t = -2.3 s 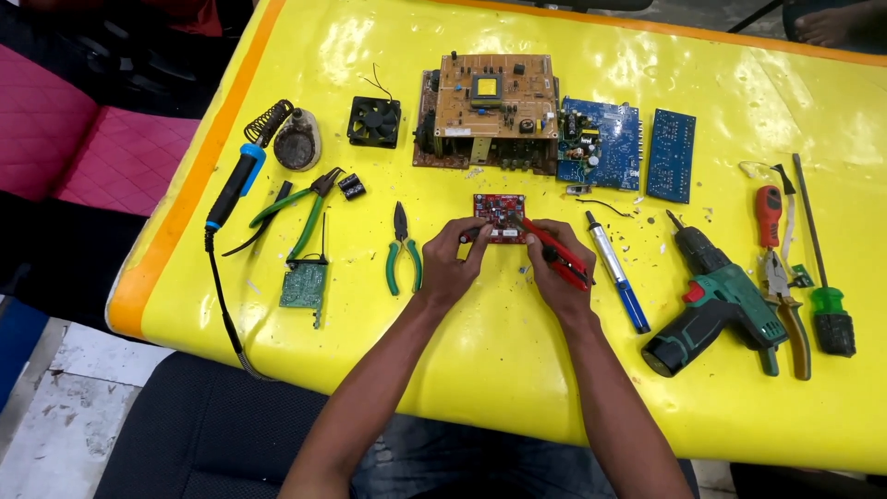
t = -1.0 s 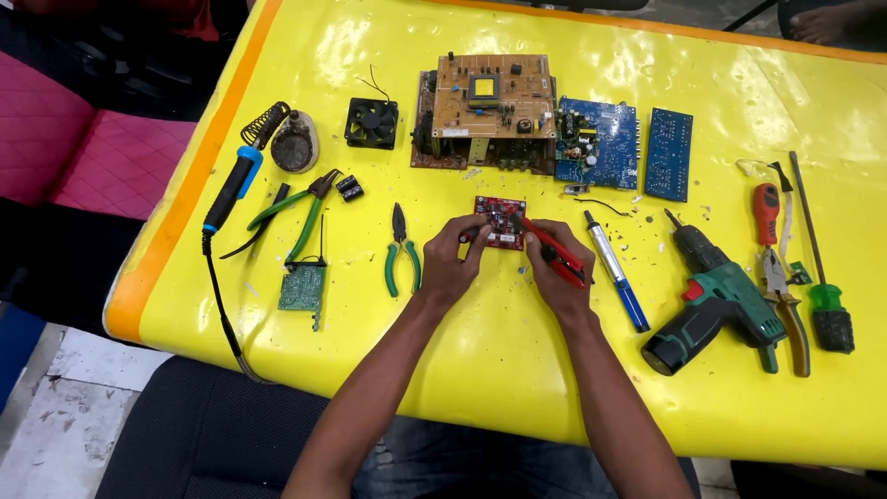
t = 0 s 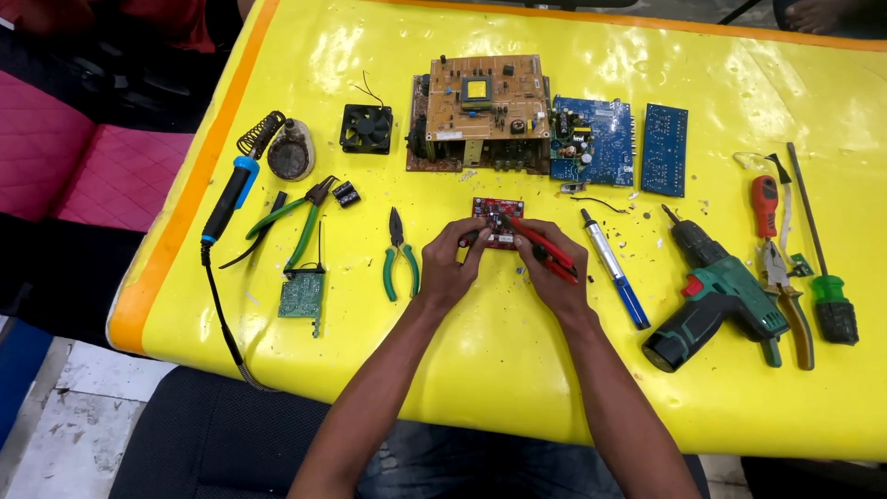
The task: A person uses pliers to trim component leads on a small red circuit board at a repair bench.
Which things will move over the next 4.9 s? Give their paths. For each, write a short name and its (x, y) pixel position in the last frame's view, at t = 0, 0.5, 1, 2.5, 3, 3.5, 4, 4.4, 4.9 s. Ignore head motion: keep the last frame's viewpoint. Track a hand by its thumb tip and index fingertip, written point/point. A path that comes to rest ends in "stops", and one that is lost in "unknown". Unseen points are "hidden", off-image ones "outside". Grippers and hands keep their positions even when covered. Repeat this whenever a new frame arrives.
right hand: (515, 239)/(519, 224) (523, 237)/(526, 223) (513, 233)/(518, 216) (523, 236)/(524, 215) (526, 236)/(527, 217) (529, 235)/(530, 217) (531, 235)/(530, 217) (534, 235)/(534, 216) (540, 236)/(539, 219)

